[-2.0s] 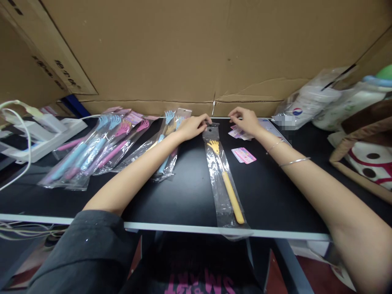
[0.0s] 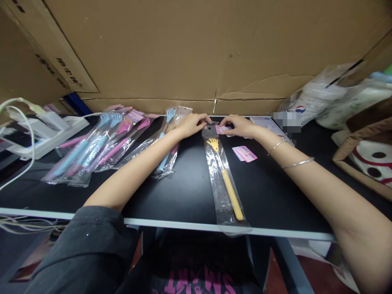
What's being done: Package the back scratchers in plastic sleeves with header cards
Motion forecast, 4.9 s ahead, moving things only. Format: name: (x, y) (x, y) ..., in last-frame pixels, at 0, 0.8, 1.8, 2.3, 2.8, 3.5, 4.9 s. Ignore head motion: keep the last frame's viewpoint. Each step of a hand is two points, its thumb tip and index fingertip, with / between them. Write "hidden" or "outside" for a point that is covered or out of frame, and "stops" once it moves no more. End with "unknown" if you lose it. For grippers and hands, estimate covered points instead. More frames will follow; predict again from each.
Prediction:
pink and white header card: (224, 129) (212, 121) (221, 115) (221, 111) (225, 115) (216, 122) (220, 117)
left hand: (203, 125)/(210, 124) (202, 124)/(209, 118) (204, 122)/(210, 120) (207, 123)/(211, 122) (203, 121)/(209, 117) (210, 119)/(212, 117) (207, 126)/(212, 118)
right hand: (219, 132)/(219, 128) (216, 127)/(216, 121) (226, 115)/(228, 113) (223, 110)/(227, 110) (225, 105)/(224, 107) (214, 119)/(212, 115) (224, 113)/(221, 113)

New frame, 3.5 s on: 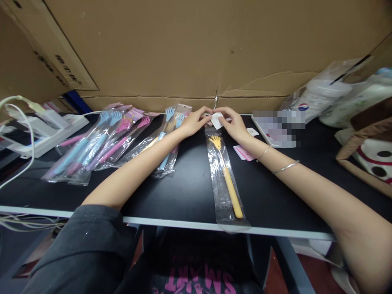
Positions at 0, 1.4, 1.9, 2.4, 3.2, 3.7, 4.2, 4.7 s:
left hand: (211, 118)/(213, 115) (208, 124)/(213, 116) (207, 125)/(213, 116) (209, 125)/(214, 116) (207, 122)/(211, 116) stops
right hand: (214, 117)/(213, 113) (225, 111)/(222, 111) (223, 112)/(221, 112) (220, 116)/(217, 113) (217, 116)/(222, 123) (216, 120)/(220, 117) (215, 124)/(213, 118) (215, 125)/(213, 120)

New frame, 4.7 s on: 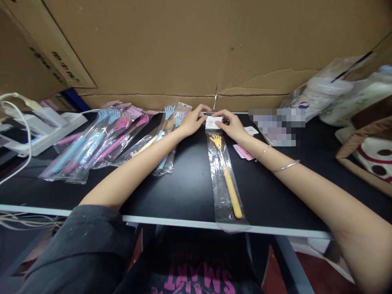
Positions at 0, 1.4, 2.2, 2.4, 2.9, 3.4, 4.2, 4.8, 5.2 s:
yellow back scratcher in clear plastic sleeve: (226, 173) (225, 174) (225, 173) (226, 173) (226, 172) (226, 171) (224, 167) stops

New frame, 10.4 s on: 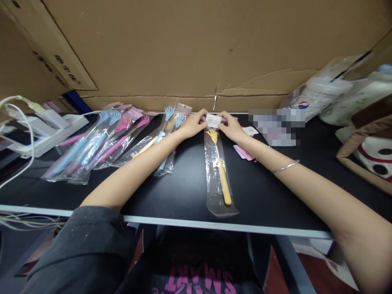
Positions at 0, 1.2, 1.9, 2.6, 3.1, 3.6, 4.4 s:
yellow back scratcher in clear plastic sleeve: (219, 164) (218, 167) (217, 165) (216, 164) (217, 166) (227, 167) (229, 165)
left hand: (205, 124)/(209, 119) (209, 126)/(210, 121) (206, 124)/(210, 119) (204, 125)/(210, 116) (206, 122)/(210, 115) (210, 115)/(213, 113) (205, 123)/(211, 117)

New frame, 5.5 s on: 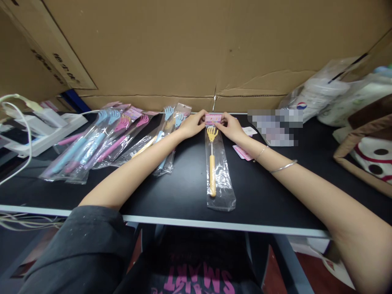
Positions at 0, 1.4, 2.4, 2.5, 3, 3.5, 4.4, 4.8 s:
left hand: (204, 124)/(208, 120) (203, 122)/(207, 118) (200, 121)/(207, 118) (200, 121)/(207, 118) (200, 121)/(207, 118) (200, 121)/(207, 118) (204, 115)/(207, 118) (205, 115)/(208, 118)

